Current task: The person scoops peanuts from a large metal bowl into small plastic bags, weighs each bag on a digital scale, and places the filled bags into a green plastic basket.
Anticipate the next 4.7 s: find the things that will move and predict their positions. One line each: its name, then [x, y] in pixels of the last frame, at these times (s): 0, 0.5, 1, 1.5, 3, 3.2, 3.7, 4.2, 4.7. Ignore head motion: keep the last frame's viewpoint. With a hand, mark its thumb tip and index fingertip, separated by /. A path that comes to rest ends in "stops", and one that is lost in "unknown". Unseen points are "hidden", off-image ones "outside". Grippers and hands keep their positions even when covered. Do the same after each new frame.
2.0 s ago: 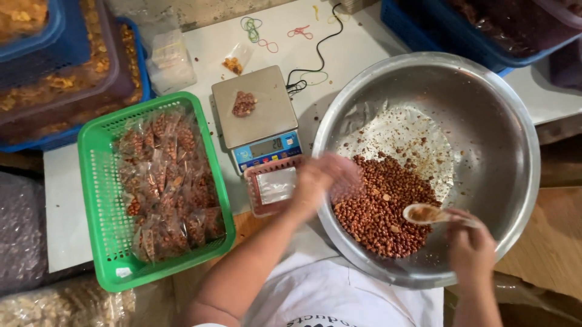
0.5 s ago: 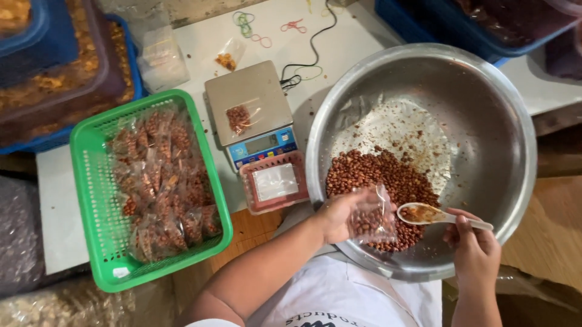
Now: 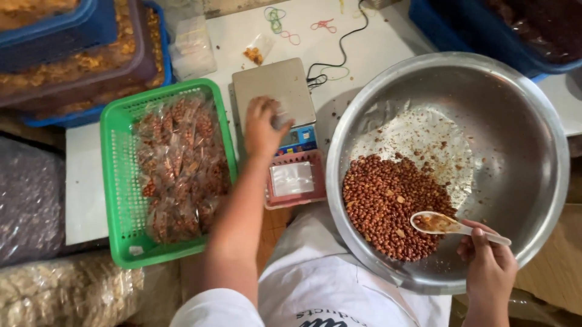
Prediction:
white plastic spoon: [453, 227] [448, 222] [442, 192] [407, 216] [464, 191] [426, 213] [422, 220] [410, 216] [440, 205]
small clear peanut bag: [276, 115] [160, 124] hidden hidden hidden hidden hidden hidden hidden
small clear peanut bag: [271, 118] [162, 127] hidden hidden hidden hidden hidden hidden hidden
small clear peanut bag: hidden hidden hidden [299, 178] [399, 208] [383, 175] [286, 111] stops
small clear peanut bag: hidden hidden hidden hidden hidden hidden hidden [300, 178] [379, 204]
left hand: [288, 116]/[280, 107] [168, 124]/[166, 117] [271, 169]/[272, 160] [292, 177]/[293, 175] [401, 223]/[412, 203] [382, 174]/[388, 171] [302, 151]/[298, 142] [292, 187]/[297, 175] [374, 201]/[380, 200]
right hand: [476, 229]/[465, 224] [470, 220]/[461, 217] [457, 208]/[451, 201] [428, 214]/[416, 213] [487, 213]/[474, 202] [439, 224]/[436, 223] [441, 220]/[430, 218] [418, 217]/[406, 216] [465, 206]/[452, 204]

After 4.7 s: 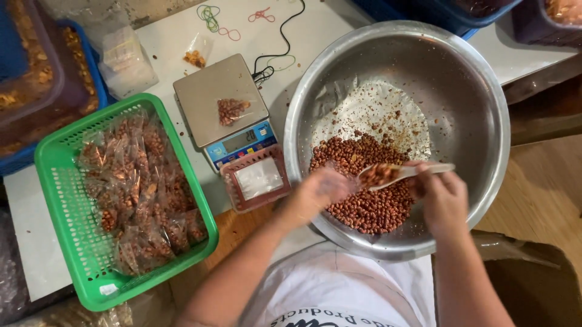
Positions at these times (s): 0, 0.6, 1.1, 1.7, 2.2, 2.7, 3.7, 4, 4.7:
white plastic spoon: [400, 174] [435, 168] [431, 185] [440, 191] [429, 194] [399, 201] [420, 198] [425, 201] [428, 201]
small clear peanut bag: [233, 111] [233, 111] [209, 114] [343, 182] [353, 194] [340, 192] [219, 116] [219, 116] [222, 120]
small clear peanut bag: [338, 186] [350, 176] [227, 114] [204, 105] [204, 105] [204, 105] [342, 189] [350, 204] [227, 117]
left hand: [335, 184]/[341, 182] [345, 168]/[355, 168] [241, 116]/[237, 113] [343, 172]/[355, 154] [352, 173]/[365, 174] [335, 177]/[343, 178] [340, 183]/[342, 166] [349, 199]/[360, 184] [237, 115]/[229, 104]
right hand: [422, 169]/[410, 170] [462, 184]/[449, 170] [455, 188]/[446, 183] [465, 193]/[455, 188] [451, 200]/[440, 193] [415, 200]/[404, 197] [439, 196]/[428, 194] [446, 200]/[435, 197] [447, 199]/[438, 195]

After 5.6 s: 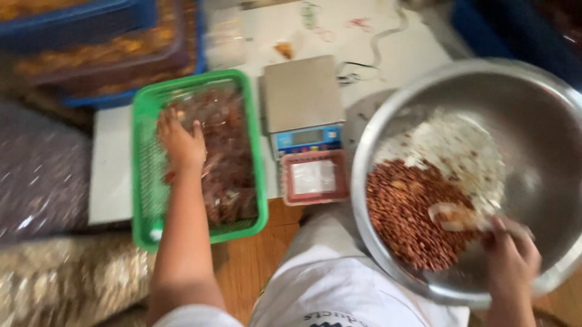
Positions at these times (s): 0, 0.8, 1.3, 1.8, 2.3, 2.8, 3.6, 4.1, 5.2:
white plastic spoon: [471, 221] [441, 219] [481, 208] [454, 229] [456, 224] [457, 219] [521, 207] [520, 218] [493, 217]
small clear peanut bag: hidden [318, 151] [422, 214] [376, 138] [315, 107] [315, 107] [315, 107] [315, 107] [232, 150]
small clear peanut bag: hidden hidden hidden hidden [317, 177] [316, 171] [427, 212] [406, 187] [304, 97]
left hand: [201, 124]/[178, 114] [319, 146]/[327, 151] [427, 228]/[424, 218] [382, 132]/[392, 134] [314, 183]/[317, 166] [312, 160]/[316, 160] [429, 221]/[428, 218] [402, 182]/[416, 188] [260, 146]/[235, 131]
right hand: [494, 218]/[494, 219] [465, 220]/[452, 217] [512, 226]/[498, 220] [456, 233]/[448, 233] [478, 226]/[466, 223] [482, 219]/[473, 219] [549, 215]/[529, 211] [548, 234]/[538, 221] [518, 225]/[510, 216]

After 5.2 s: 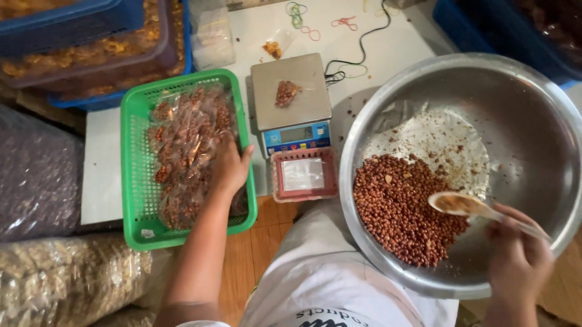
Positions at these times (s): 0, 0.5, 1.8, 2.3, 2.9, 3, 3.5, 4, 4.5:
white plastic spoon: [480, 210] [410, 198] [492, 197] [486, 196] [513, 227] [516, 229] [506, 221] [444, 238] [447, 219]
small clear peanut bag: [288, 93] [288, 93] [288, 93] [288, 93] [288, 93] [287, 94] [199, 141] hidden hidden
small clear peanut bag: hidden [304, 173] [405, 206] [414, 205] [297, 104] [294, 100] [291, 108] stops
left hand: [251, 146]/[226, 131] [297, 190]/[305, 174] [420, 217]/[413, 213] [419, 224]/[427, 199] [313, 114]/[307, 104] [314, 107]/[295, 83] [214, 142]/[210, 134] [298, 183]/[303, 166] [305, 174]/[304, 163]
right hand: [504, 217]/[497, 208] [416, 204]/[408, 201] [519, 202]/[501, 198] [517, 198]/[497, 193] [541, 231]/[529, 226] [543, 233]/[533, 227] [538, 229]/[524, 221] [449, 241]/[439, 237] [472, 219]/[464, 217]

